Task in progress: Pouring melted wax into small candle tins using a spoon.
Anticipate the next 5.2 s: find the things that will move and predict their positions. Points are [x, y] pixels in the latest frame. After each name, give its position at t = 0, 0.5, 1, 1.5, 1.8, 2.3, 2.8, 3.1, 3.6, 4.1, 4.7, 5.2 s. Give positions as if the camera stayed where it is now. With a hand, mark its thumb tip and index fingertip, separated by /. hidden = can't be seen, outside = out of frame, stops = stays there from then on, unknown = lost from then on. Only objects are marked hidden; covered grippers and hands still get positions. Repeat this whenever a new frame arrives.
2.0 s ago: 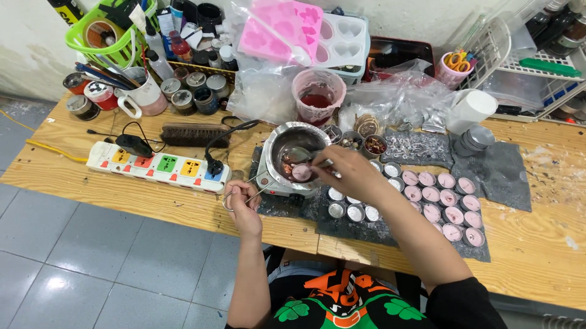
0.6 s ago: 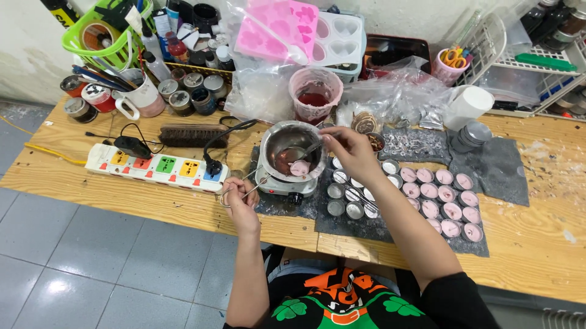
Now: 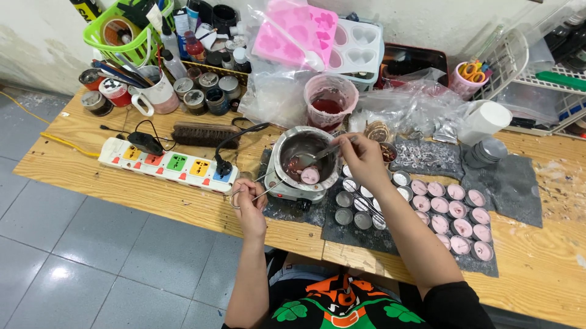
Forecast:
metal spoon: [324, 153] [335, 153] [332, 153] [331, 152] [334, 152] [327, 162] [331, 155] [333, 167] [326, 167] [330, 161] [333, 157] [335, 159]
round pink tealight wax piece: [310, 175] [310, 174] [305, 161] [300, 175] [299, 175] [302, 172] [303, 171] [299, 159] [297, 158] [314, 166] [311, 164] [308, 158]
right hand: [342, 141]/[334, 143] [350, 154]/[347, 153] [344, 159]/[342, 154] [350, 145]/[344, 148] [355, 140]/[346, 144] [336, 160]/[331, 159] [337, 158]/[336, 154] [340, 165]/[339, 164] [336, 174]/[331, 167] [336, 167]/[335, 161] [343, 166]/[340, 160] [342, 167]/[339, 161]

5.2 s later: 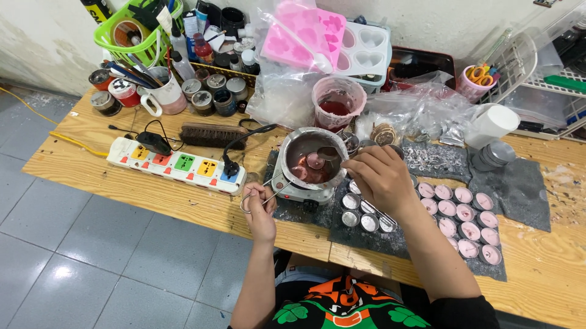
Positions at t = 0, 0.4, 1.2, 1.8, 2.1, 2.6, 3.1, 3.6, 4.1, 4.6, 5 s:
metal spoon: [342, 162] [336, 160] [343, 161] [342, 151] [341, 159] [334, 156] [338, 161] [331, 168] [330, 163] [333, 168] [333, 156]
round pink tealight wax piece: [315, 161] [316, 164] [311, 158] [317, 166] [317, 168] [306, 170] [309, 172] [310, 173] [312, 173] [313, 171] [317, 165]
right hand: [349, 170]/[346, 163] [341, 169]/[341, 164] [358, 147]/[350, 152] [359, 150]/[353, 148] [350, 164]/[348, 158] [348, 157]/[342, 155] [347, 165]/[344, 160] [340, 172]/[337, 168] [340, 173]/[336, 165] [341, 172]/[339, 167] [345, 169]/[340, 163]

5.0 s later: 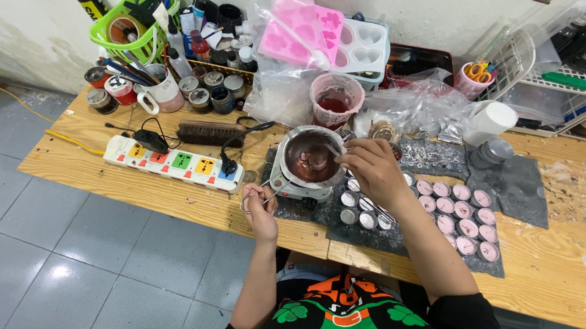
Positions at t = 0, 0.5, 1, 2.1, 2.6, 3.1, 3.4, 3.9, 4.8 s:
metal spoon: [333, 153] [332, 154] [329, 163] [343, 145] [333, 160] [327, 161] [324, 162] [324, 157] [328, 175]
right hand: [345, 165]/[340, 159] [341, 164]/[338, 158] [341, 171]/[334, 165] [355, 155]/[350, 149] [342, 167]/[339, 163] [337, 173]/[331, 166] [333, 177]/[326, 168] [330, 161]/[328, 156] [338, 202]/[335, 190]

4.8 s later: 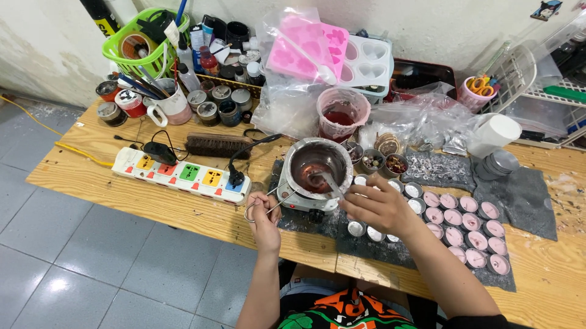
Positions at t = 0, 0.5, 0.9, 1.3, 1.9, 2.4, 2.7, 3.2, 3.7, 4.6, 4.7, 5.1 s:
metal spoon: [333, 186] [350, 179] [339, 172] [335, 177] [331, 173] [334, 171] [330, 168] [325, 174] [333, 187] [342, 175] stops
round pink tealight wax piece: [316, 179] [316, 177] [317, 178] [316, 177] [312, 177] [309, 175] [311, 175] [311, 177] [313, 183] [326, 168] [325, 167] [313, 179]
right hand: [344, 213]/[340, 201] [362, 190]/[359, 185] [347, 181]/[345, 176] [337, 184]/[340, 180] [334, 181]/[334, 175] [339, 181]/[339, 175] [330, 182]/[332, 175] [323, 186]/[325, 181] [343, 207]/[339, 197] [350, 185]/[349, 178] [348, 184]/[348, 176] [353, 179]/[352, 173]

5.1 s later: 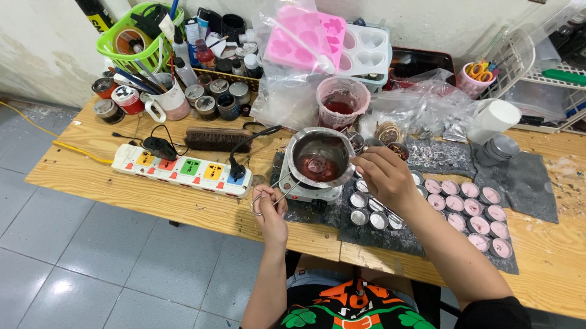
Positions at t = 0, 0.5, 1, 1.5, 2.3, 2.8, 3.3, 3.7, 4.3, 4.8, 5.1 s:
metal spoon: [348, 159] [337, 160] [333, 171] [341, 159] [333, 163] [337, 156] [337, 157] [352, 165] [354, 147] [351, 165] [348, 156]
right hand: [356, 164]/[355, 158] [344, 172]/[344, 166] [341, 183]/[341, 177] [351, 171]/[349, 165] [342, 176]/[336, 165] [345, 174]/[343, 163] [345, 159]/[344, 156] [368, 151]/[362, 157] [377, 142]/[370, 145] [368, 150]/[363, 156] [376, 138]/[365, 145]

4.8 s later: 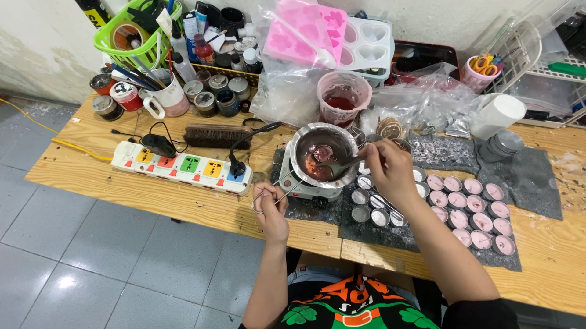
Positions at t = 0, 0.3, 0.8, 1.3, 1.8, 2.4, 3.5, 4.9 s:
metal spoon: [352, 162] [349, 153] [338, 153] [335, 153] [341, 153] [345, 157] [350, 145] [366, 158]
round pink tealight wax piece: [322, 154] [319, 159] [326, 163] [326, 164] [327, 167] [327, 167] [319, 155] [329, 162]
right hand: [369, 146]/[364, 153] [378, 134]/[366, 141] [351, 166]/[346, 157] [351, 160]/[344, 152] [365, 158]/[357, 152] [359, 166]/[355, 158] [357, 149]/[358, 145] [403, 162]/[390, 163]

